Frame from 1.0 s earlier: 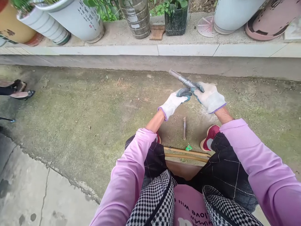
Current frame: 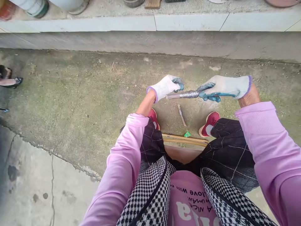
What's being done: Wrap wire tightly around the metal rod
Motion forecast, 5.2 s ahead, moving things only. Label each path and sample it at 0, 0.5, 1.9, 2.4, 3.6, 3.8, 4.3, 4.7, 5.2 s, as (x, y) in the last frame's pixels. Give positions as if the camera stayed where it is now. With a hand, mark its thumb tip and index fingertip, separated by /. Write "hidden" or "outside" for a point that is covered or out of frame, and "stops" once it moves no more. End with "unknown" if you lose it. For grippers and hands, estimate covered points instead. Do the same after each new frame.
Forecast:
wire-wrapped rod: (190, 95) (189, 85) (189, 78) (191, 67) (191, 84) (190, 71) (186, 99) (189, 87) (188, 86)
right hand: (195, 97)/(201, 99) (194, 89)/(199, 91) (195, 83)/(197, 86) (188, 74)/(194, 77) (196, 89)/(199, 91) (189, 78)/(192, 81) (192, 104)/(197, 103) (195, 92)/(198, 93) (196, 90)/(198, 92)

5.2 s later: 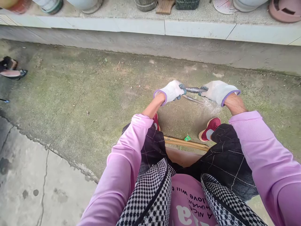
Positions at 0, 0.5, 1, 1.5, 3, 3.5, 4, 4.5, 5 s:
wire-wrapped rod: (193, 90) (195, 78) (190, 98) (195, 92) (194, 92) (193, 79) (189, 102) (194, 88) (192, 76)
left hand: (185, 94)/(184, 95) (193, 90)/(195, 89) (183, 90)/(183, 91) (187, 94)/(188, 94) (186, 94)/(188, 94) (193, 90)/(194, 87) (182, 93)/(184, 94) (187, 93)/(188, 93) (194, 82)/(191, 78)
right hand: (200, 94)/(202, 96) (194, 86)/(200, 87) (197, 104)/(199, 104) (202, 95)/(205, 97) (200, 97)/(202, 97) (192, 85)/(196, 88) (195, 106)/(197, 106) (200, 93)/(202, 95) (190, 84)/(198, 88)

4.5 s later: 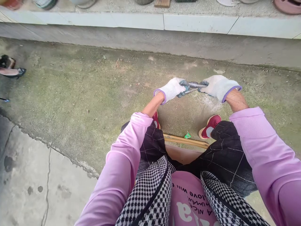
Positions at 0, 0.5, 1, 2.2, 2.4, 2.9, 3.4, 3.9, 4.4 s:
wire-wrapped rod: (193, 85) (191, 73) (190, 68) (190, 82) (199, 62) (200, 81) (195, 87) (198, 70) (188, 100)
left hand: (187, 91)/(188, 91) (193, 79)/(190, 75) (195, 73)/(190, 68) unknown
right hand: (200, 90)/(202, 92) (189, 82)/(197, 85) (189, 79)/(194, 79) (193, 90)/(197, 89) (196, 75)/(203, 76) (201, 92)/(202, 90) (201, 93)/(204, 94) (195, 80)/(200, 81) (193, 104)/(195, 104)

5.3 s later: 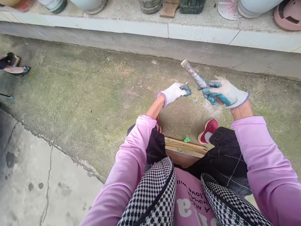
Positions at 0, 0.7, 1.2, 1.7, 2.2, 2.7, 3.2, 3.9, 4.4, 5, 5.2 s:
wire-wrapped rod: (200, 82) (197, 97) (196, 83) (195, 90) (194, 97) (196, 91) (200, 79) (196, 94) (199, 79) (190, 108) (193, 100)
left hand: (188, 95)/(189, 95) (188, 98)/(188, 98) (190, 96)/(194, 95) (184, 94)/(185, 94) (184, 98)/(185, 100) (193, 91)/(197, 86) (191, 93)/(193, 92) (188, 96)/(189, 98) (187, 96)/(189, 97) (181, 94)/(180, 95) (185, 95)/(186, 96)
right hand: (198, 93)/(201, 92) (201, 101)/(203, 103) (195, 91)/(199, 92) (195, 98)/(197, 98) (201, 102)/(203, 104) (198, 97)/(200, 98) (196, 89)/(200, 90) (200, 98)/(202, 100) (194, 89)/(198, 88) (195, 115)/(196, 113) (200, 106)/(202, 106)

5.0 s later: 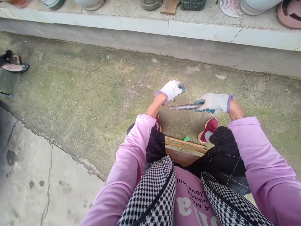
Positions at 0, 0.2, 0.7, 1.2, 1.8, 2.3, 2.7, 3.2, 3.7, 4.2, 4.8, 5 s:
wire-wrapped rod: (190, 107) (193, 99) (197, 85) (193, 96) (196, 95) (196, 83) (193, 90) (192, 102) (196, 95) (200, 79) (189, 105) (193, 99)
left hand: (181, 93)/(180, 94) (185, 94)/(186, 95) (189, 99)/(193, 99) (183, 94)/(185, 93) (189, 95)/(195, 94) (192, 97)/(197, 96) unknown
right hand: (195, 114)/(197, 112) (200, 105)/(203, 106) (197, 95)/(201, 94) (196, 106)/(197, 103) (199, 99)/(200, 100) (195, 92)/(199, 93) (194, 101)/(197, 99) (200, 106)/(202, 107) (200, 100)/(201, 101) (195, 88)/(200, 89) (194, 112)/(196, 110) (201, 105)/(202, 105)

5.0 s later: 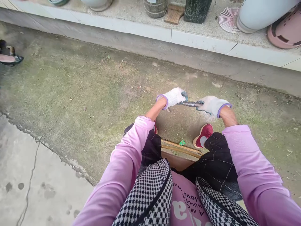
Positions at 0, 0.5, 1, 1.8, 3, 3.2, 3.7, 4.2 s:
wire-wrapped rod: (191, 104) (196, 89) (196, 88) (201, 86) (195, 102) (200, 91) (199, 91) (189, 106)
left hand: (184, 101)/(186, 102) (190, 101)/(196, 98) (202, 90)/(196, 88) (196, 91)/(197, 88) (188, 100)/(190, 99) (192, 101)/(200, 97) (186, 98)/(188, 99) (184, 99)/(183, 99)
right hand: (198, 110)/(199, 111) (193, 98)/(198, 96) (195, 96)/(199, 97) (195, 92)/(201, 93) (199, 107)/(203, 108) (198, 98)/(203, 98) (196, 100)/(198, 98) (192, 114)/(196, 112)

